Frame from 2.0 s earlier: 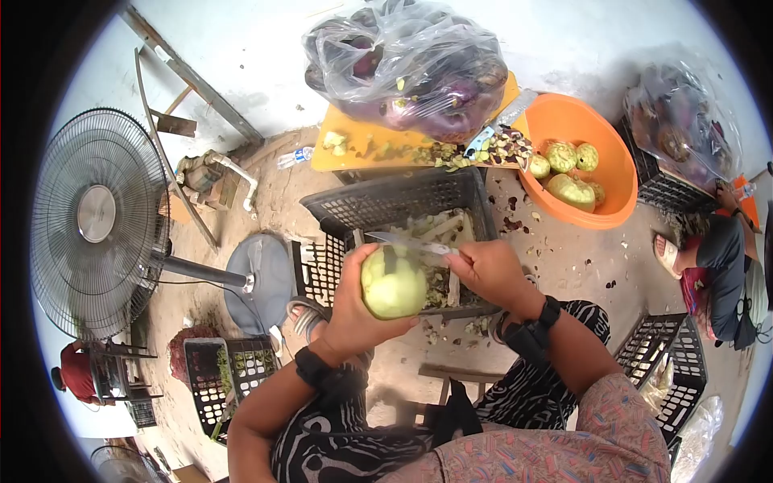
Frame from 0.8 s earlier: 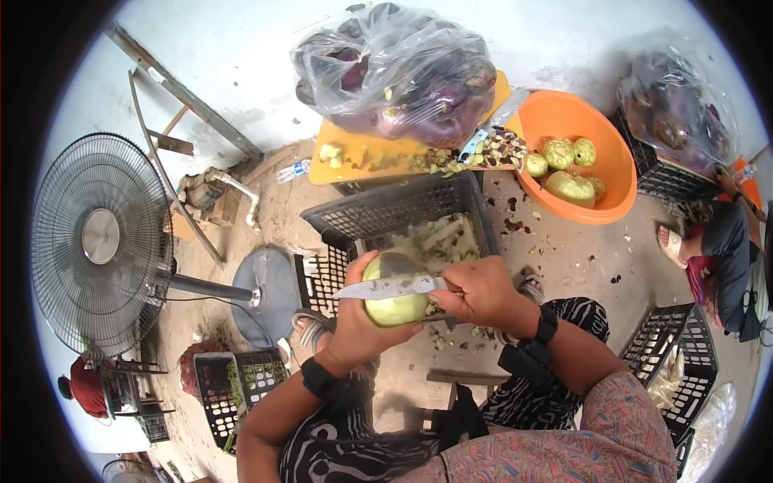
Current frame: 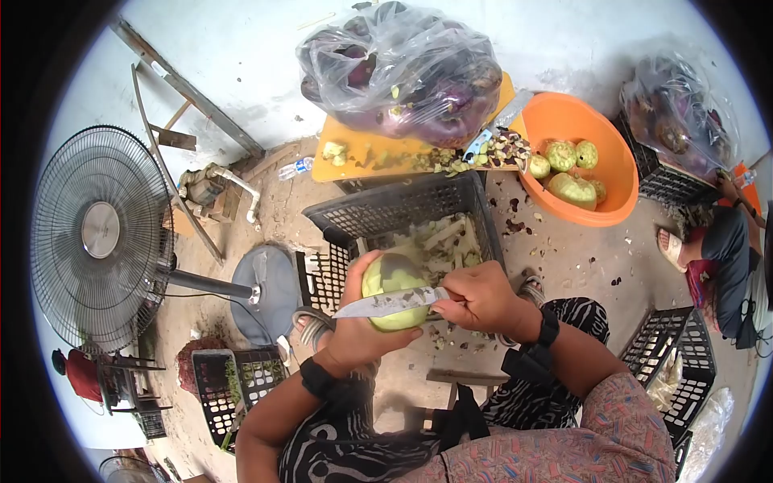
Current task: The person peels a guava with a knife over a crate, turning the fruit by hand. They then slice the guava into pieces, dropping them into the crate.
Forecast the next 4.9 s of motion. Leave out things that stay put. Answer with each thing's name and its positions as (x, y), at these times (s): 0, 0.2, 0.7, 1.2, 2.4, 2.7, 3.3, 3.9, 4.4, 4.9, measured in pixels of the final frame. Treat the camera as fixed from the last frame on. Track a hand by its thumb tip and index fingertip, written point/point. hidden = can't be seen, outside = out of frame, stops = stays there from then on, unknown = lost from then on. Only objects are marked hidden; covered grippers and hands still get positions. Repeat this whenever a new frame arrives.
pointed steel paring knife: (397, 301) (396, 296) (394, 296) (401, 278) (385, 300) (392, 291) (397, 262) (388, 309) (388, 314) (402, 300)
left hand: (419, 334)/(380, 251) (420, 332)/(380, 250) (419, 340)/(383, 255) (406, 332)/(374, 255) (410, 327)/(370, 248) (412, 328)/(371, 249) (409, 332)/(370, 253) (408, 323)/(368, 258) stops
right hand: (432, 306)/(459, 300) (429, 306)/(455, 299) (432, 300)/(458, 296) (434, 290)/(457, 292) (420, 309)/(450, 304) (424, 303)/(450, 298) (420, 287)/(445, 285) (421, 314)/(446, 303) (423, 318)/(449, 308) (437, 309)/(462, 296)

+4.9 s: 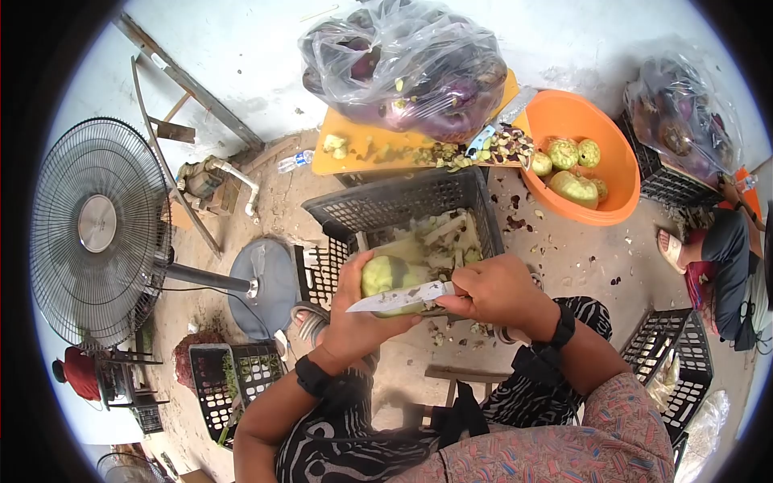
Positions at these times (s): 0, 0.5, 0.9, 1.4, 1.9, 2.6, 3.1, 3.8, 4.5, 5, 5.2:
large pale green peeled guava: (394, 283) (395, 286) (397, 290) (397, 286) (403, 293) (394, 283) (387, 264) (385, 262) (374, 273) stops
pointed steel paring knife: (405, 296) (399, 289) (411, 271) (398, 293) (393, 299) (404, 224) (418, 190) (398, 213) (368, 281) (385, 271) (387, 288)
left hand: (414, 320)/(375, 255) (410, 319)/(375, 253) (415, 325)/(378, 257) (417, 326)/(381, 253) (415, 332)/(387, 252) (414, 321)/(371, 241) (383, 286)/(357, 224) (351, 255)/(388, 234) (333, 260)/(368, 246) (336, 266)/(366, 245) (339, 265)/(366, 242)
right hand: (440, 306)/(465, 293) (433, 301)/(462, 291) (444, 288)/(468, 282) (431, 307)/(458, 297) (430, 307)/(457, 297) (427, 259)/(417, 274) (424, 238)/(408, 240) (429, 253)/(405, 244) (405, 294)/(408, 267) (422, 284)/(429, 272) (424, 289)/(433, 276)

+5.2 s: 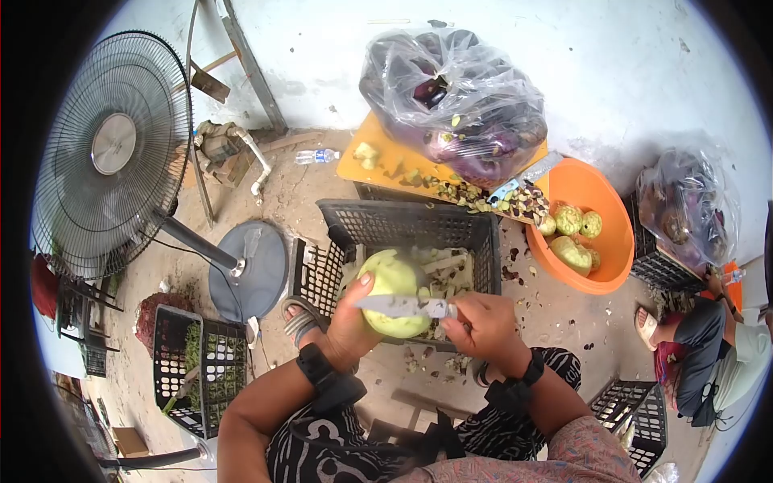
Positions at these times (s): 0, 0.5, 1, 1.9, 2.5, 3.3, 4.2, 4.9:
large pale green peeled guava: (394, 293) (396, 296) (398, 300) (397, 301) (395, 301) (397, 303) (397, 308) (400, 329)
pointed steel paring knife: (408, 307) (406, 307) (401, 314) (404, 316) (402, 332) (401, 334) (413, 310) (425, 285)
left hand: (367, 274)/(394, 258) (370, 273)/(398, 263) (372, 283)/(396, 265) (358, 275)/(401, 268) (360, 275)/(398, 268) (364, 276)/(404, 271) (355, 282)/(401, 272) (367, 310)/(406, 287)
right hand: (443, 316)/(453, 306) (442, 318)/(454, 306) (435, 324)/(453, 323) (436, 325)/(446, 313) (434, 336)/(448, 322) (434, 336)/(453, 325) (443, 323)/(460, 318) (454, 304)/(468, 306)

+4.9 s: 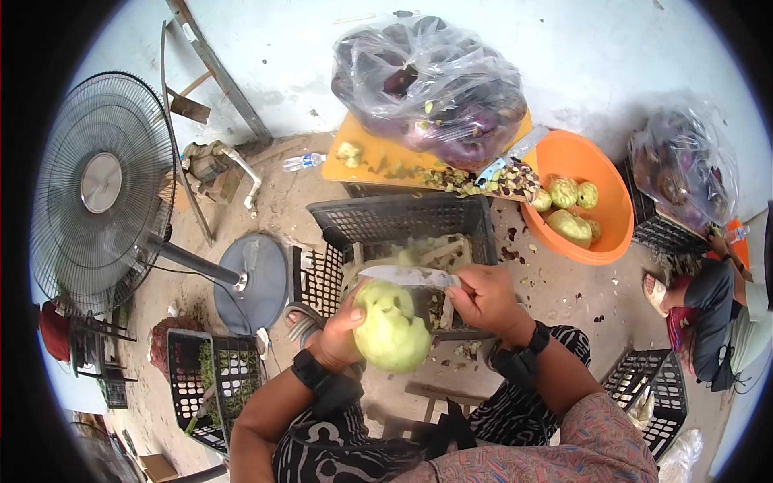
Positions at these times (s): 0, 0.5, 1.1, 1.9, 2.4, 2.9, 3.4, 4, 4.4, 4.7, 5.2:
large pale green peeled guava: (391, 324) (391, 307) (395, 312) (392, 318) (386, 311) (396, 307) (394, 313) (393, 305) (392, 307) (389, 310) (403, 315)
pointed steel paring knife: (413, 277) (397, 317) (401, 320) (405, 313) (416, 255) (401, 315) (415, 272) (403, 305) (405, 309) (406, 299) (402, 306)
left hand: (354, 309)/(394, 281) (363, 294)/(391, 271) (373, 301)/(396, 272) (372, 304)/(392, 271) (365, 298)/(387, 267) (385, 302)/(392, 266) (381, 309)/(391, 268) (372, 304)/(384, 262) (373, 312)/(384, 262) (365, 308)/(386, 266) (385, 322)/(391, 267)
right hand: (443, 292)/(459, 293) (432, 321)/(453, 315) (434, 322)/(456, 315) (436, 315)/(455, 308) (450, 279)/(465, 289) (436, 321)/(459, 315) (447, 291)/(465, 292) (436, 316)/(459, 314) (436, 318)/(457, 315) (441, 308)/(448, 303) (435, 314)/(457, 311)

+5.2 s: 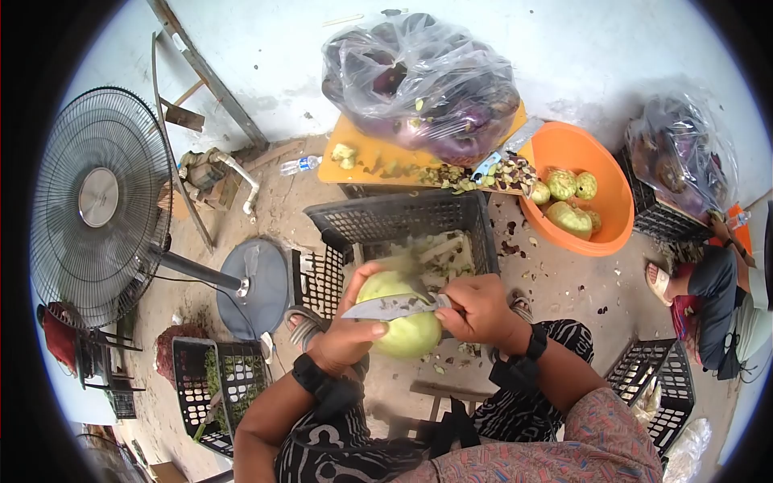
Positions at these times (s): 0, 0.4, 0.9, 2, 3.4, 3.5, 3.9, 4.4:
large pale green peeled guava: (399, 315) (398, 313) (398, 314) (400, 297) (355, 270) (349, 279) (371, 301) (380, 319)
pointed steel paring knife: (399, 305) (407, 289) (396, 296) (403, 253) (370, 264) (358, 271) (389, 289) (385, 307)
left hand: (380, 323)/(386, 267) (385, 324)/(385, 265) (395, 333)/(389, 269) (392, 309)/(382, 255) (360, 291)/(331, 217) (358, 298)/(326, 221) (367, 311)/(349, 254) (383, 335)/(358, 266)
right hand: (431, 313)/(454, 309) (437, 299)/(460, 298) (432, 306)/(454, 303) (434, 289)/(440, 288) (412, 297)/(427, 291) (412, 302)/(427, 295) (434, 309)/(438, 301) (433, 327)/(439, 318)

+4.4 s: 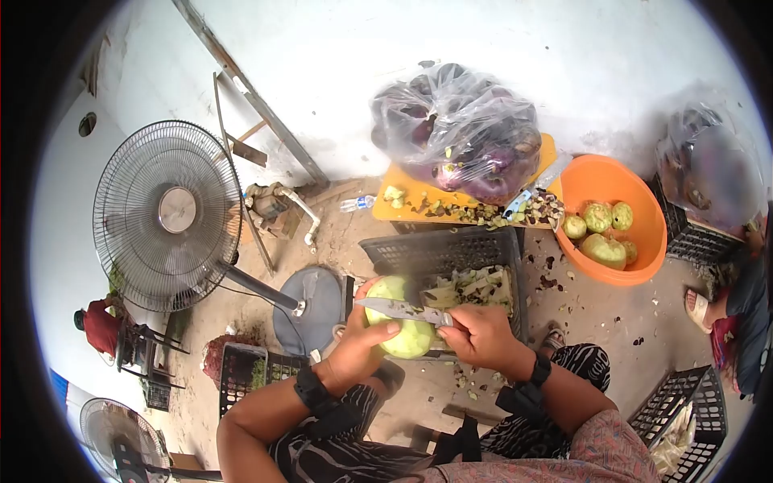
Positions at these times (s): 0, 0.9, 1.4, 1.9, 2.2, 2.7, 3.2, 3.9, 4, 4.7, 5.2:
large pale green peeled guava: (400, 318) (403, 312) (408, 315) (411, 316) (412, 317) (412, 317) (410, 324) (404, 313) (406, 312) (379, 318) (383, 360)
pointed steel paring knife: (406, 310) (406, 323) (406, 314) (411, 318) (408, 312) (410, 321) (421, 291) (408, 323) (410, 318) (438, 271) (415, 313)
left hand: (398, 326)/(388, 279) (411, 331)/(391, 273) (412, 334)/(394, 277) (418, 340)/(398, 274) (418, 340)/(398, 273) (423, 346)/(398, 275) (418, 344)/(396, 277) (393, 331)/(388, 283) (390, 323)/(403, 293) (355, 322)/(374, 281) (330, 357)/(381, 327)
right hand: (443, 330)/(448, 323) (441, 337)/(454, 327) (441, 332)/(457, 326) (446, 333)/(456, 326) (442, 331)/(458, 327) (447, 333)/(453, 322) (450, 314)/(465, 313) (441, 338)/(452, 332) (442, 335)/(455, 331) (466, 304)/(470, 302) (451, 336)/(456, 329)

